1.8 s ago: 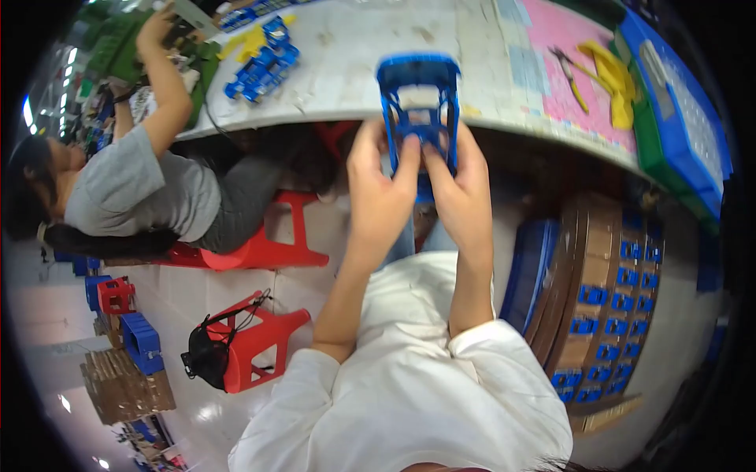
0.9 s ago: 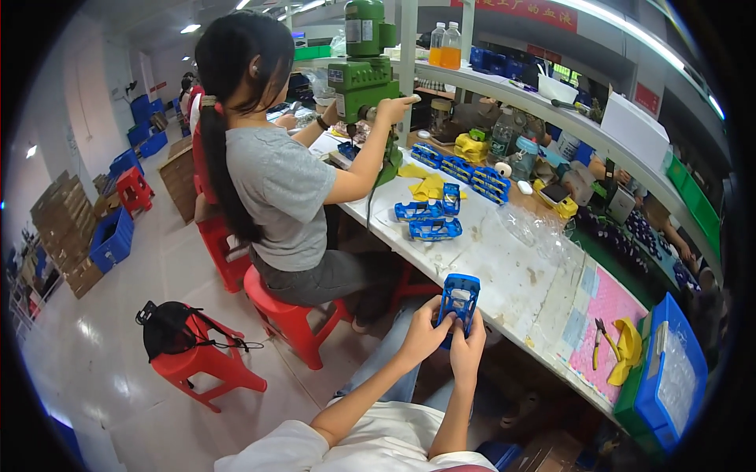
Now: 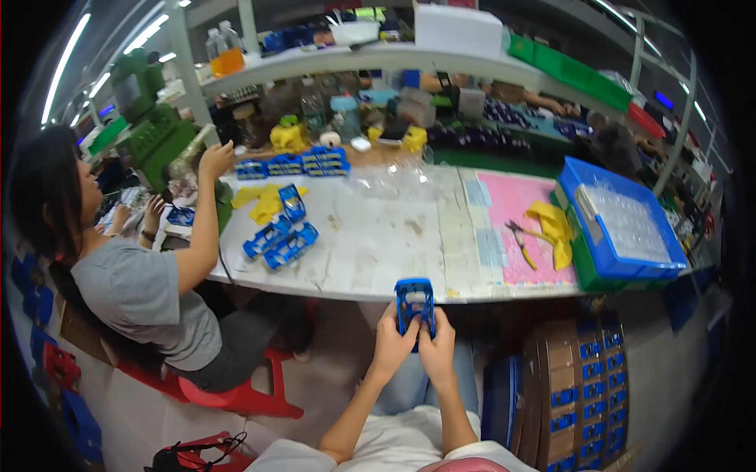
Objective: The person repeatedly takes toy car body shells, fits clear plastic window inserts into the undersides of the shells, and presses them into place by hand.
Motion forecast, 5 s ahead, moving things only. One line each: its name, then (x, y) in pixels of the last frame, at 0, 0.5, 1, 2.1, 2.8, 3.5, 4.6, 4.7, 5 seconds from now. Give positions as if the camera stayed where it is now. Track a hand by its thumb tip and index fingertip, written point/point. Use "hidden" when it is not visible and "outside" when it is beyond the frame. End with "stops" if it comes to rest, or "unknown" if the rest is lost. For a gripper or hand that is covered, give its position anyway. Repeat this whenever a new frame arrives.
blue toy car body shell: (415, 309) (400, 288) (334, 209) (331, 214) stops
blue toy car body shell: hidden hidden hidden (564, 403) (553, 330) (455, 274) stops
clear plastic window insert: hidden hidden hidden hidden (370, 182) (401, 248) (309, 305) (318, 306) (338, 325)
left hand: (416, 315)/(412, 307) (424, 304)/(394, 285) (338, 210)/(317, 201) (396, 184)/(386, 199) (387, 199)/(375, 174) (409, 270)/(403, 260) (315, 326)/(319, 318) (322, 326)/(326, 316) (332, 347)/(339, 336)
right hand: (423, 322)/(420, 314) (404, 318)/(413, 290) (436, 302)/(437, 283) (563, 392)/(575, 400) (549, 331)/(580, 316) (444, 297)/(475, 271) (430, 302)/(467, 277) stops

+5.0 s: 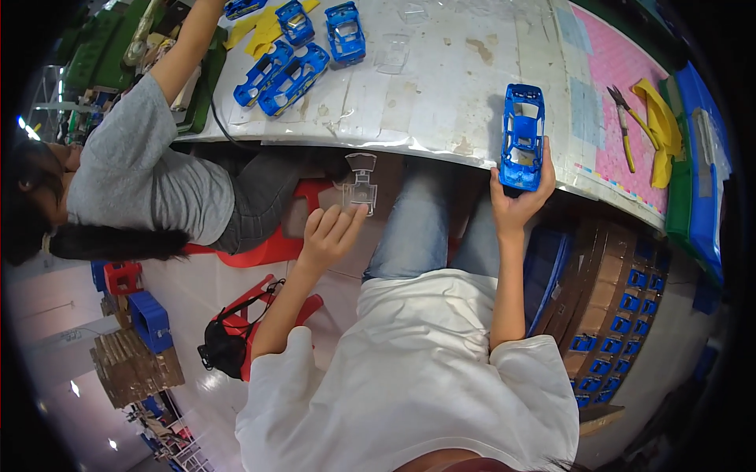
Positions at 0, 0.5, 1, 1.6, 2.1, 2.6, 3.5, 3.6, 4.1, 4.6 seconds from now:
clear plastic window insert: (360, 186) (362, 184) (380, 176) (398, 183) (413, 183) (408, 176) (386, 163) (387, 165) (429, 196) (469, 179)
left hand: (353, 216)/(360, 203) (360, 212)/(363, 203) (384, 206)/(380, 205) (398, 211)/(399, 198) (408, 213)/(412, 201) (403, 204)/(410, 192) (390, 191)/(390, 177) (394, 192)/(392, 185) (419, 228)/(428, 215) (459, 205)/(472, 197)
right hand: (488, 167)/(546, 150) (490, 167)/(545, 151) (498, 163)/(545, 148) (496, 162)/(544, 147) (502, 161)/(546, 147) (500, 162)/(546, 149) (497, 162)/(546, 148) (496, 161)/(544, 148) (491, 168)/(545, 153) (482, 167)/(538, 152)

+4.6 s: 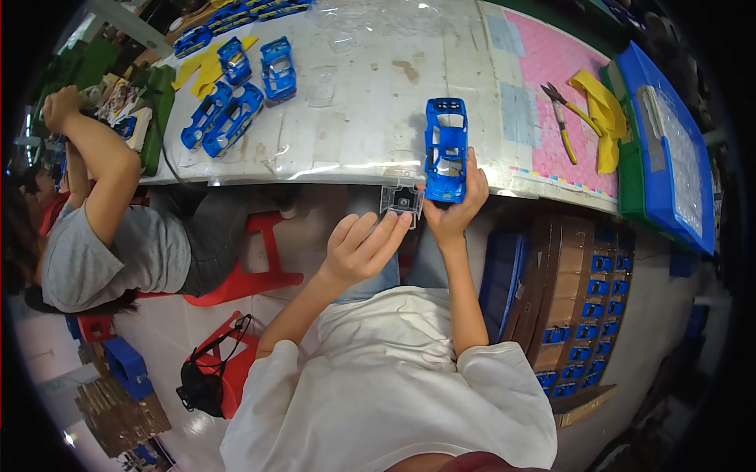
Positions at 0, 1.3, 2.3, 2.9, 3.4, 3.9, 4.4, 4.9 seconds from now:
blue toy car body shell: (445, 151) (473, 220) (469, 237) (463, 238) (435, 221) (433, 205) (432, 208) (418, 195)
clear plastic window insert: (402, 198) (440, 253) (458, 251) (459, 256) (435, 229) (434, 205) (432, 208) (424, 199)
left hand: (395, 224)/(405, 215) (402, 286)/(413, 285) (422, 281)/(441, 280) (451, 302)/(457, 260) (435, 192)/(424, 165) (430, 188)/(423, 170) (433, 190)/(429, 179) (418, 178)/(413, 175)
right hand: (417, 183)/(470, 161) (555, 201)/(481, 162) (531, 187)/(449, 182) (528, 188)/(438, 181) (457, 214)/(438, 179) (440, 198)/(432, 184) (439, 198)/(431, 185) (428, 217)/(421, 197)

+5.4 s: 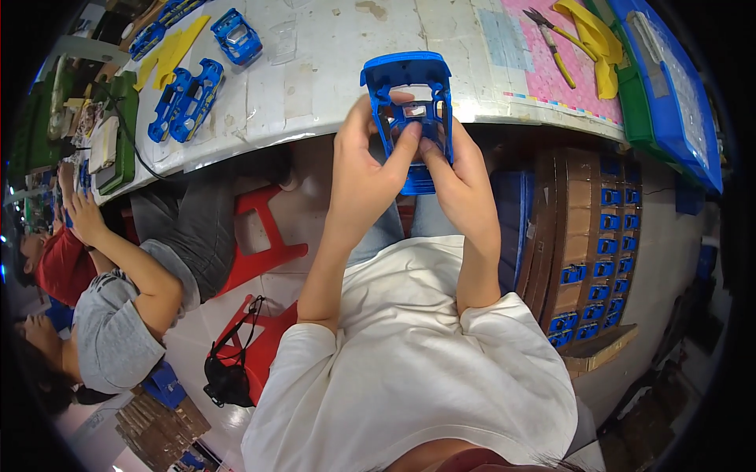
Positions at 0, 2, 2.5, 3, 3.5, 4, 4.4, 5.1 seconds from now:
blue toy car body shell: (411, 120) (429, 120) (326, 87) (177, 53) (180, 48) stops
blue toy car body shell: hidden hidden hidden hidden hidden (587, 279) (573, 272) (614, 252)
clear plastic window insert: (281, 42) (281, 42) (281, 42) (281, 42) (324, 33) (370, 28) (374, 42) (480, 96)
left hand: (415, 123)/(406, 102) (432, 138)/(423, 106) (364, 120)/(306, 77) (196, 37)/(172, 41) (281, 21)/(282, 6) (345, 6)/(340, 4) outside/(337, 0) (472, 103)/(485, 90)
right hand: (424, 140)/(411, 116) (435, 139)/(425, 108) (450, 160)/(389, 112) (417, 137)/(385, 114) (460, 124)/(435, 102) (517, 188)/(513, 188) (576, 264)/(579, 276) (616, 245)/(618, 258)

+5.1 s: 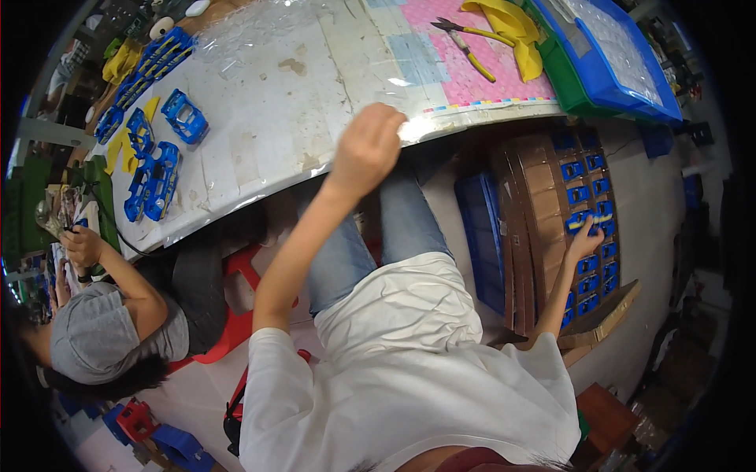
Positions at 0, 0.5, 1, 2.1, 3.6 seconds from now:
blue toy car body shell: (588, 222) (586, 148) (530, 141) (386, 149) (357, 210)
clear plastic window insert: (403, 122) (457, 172) (381, 165) (352, 194) (381, 216)
left hand: (394, 131)/(402, 115) (444, 210)/(454, 202) (388, 195)/(393, 187) (360, 222)/(365, 224) (372, 263)/(381, 258)
right hand: (589, 214)/(596, 226) (594, 155)/(598, 129) (570, 145)/(543, 119) (503, 169)/(447, 97) (447, 124)/(366, 168)

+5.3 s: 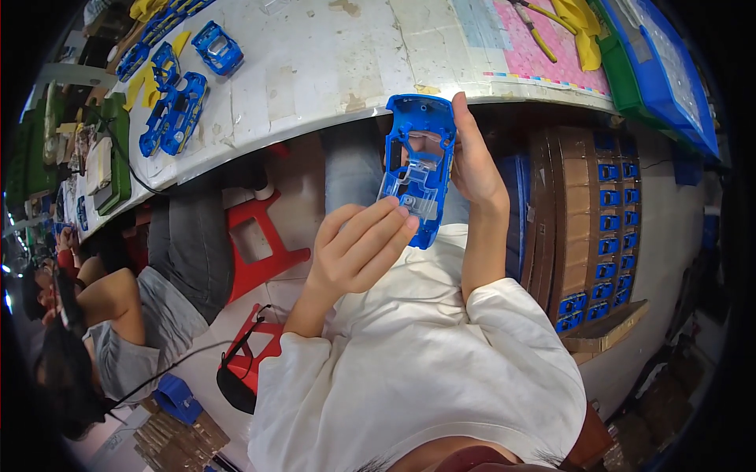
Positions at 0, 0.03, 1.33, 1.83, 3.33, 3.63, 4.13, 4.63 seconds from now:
blue toy car body shell: (417, 169) (417, 169) (412, 178) (395, 143) (390, 140) (382, 135) (367, 121) (378, 109)
clear plastic window insert: (413, 183) (413, 185) (416, 186) (398, 147) (395, 142) (389, 137) (380, 123) (391, 116)
left hand: (403, 223)/(409, 226) (404, 224)/(410, 227) (394, 158)/(374, 129) (385, 114)/(368, 104) (387, 125)/(379, 119) (374, 118)/(367, 111) (363, 109)/(353, 98) (389, 137)/(376, 106)
right hand: (456, 90)/(391, 119) (456, 90)/(392, 117) (448, 89)/(383, 123) (395, 140)/(386, 130) (401, 127)/(389, 119) (402, 134)/(392, 122) (400, 135)/(392, 125) (405, 127)/(395, 113)

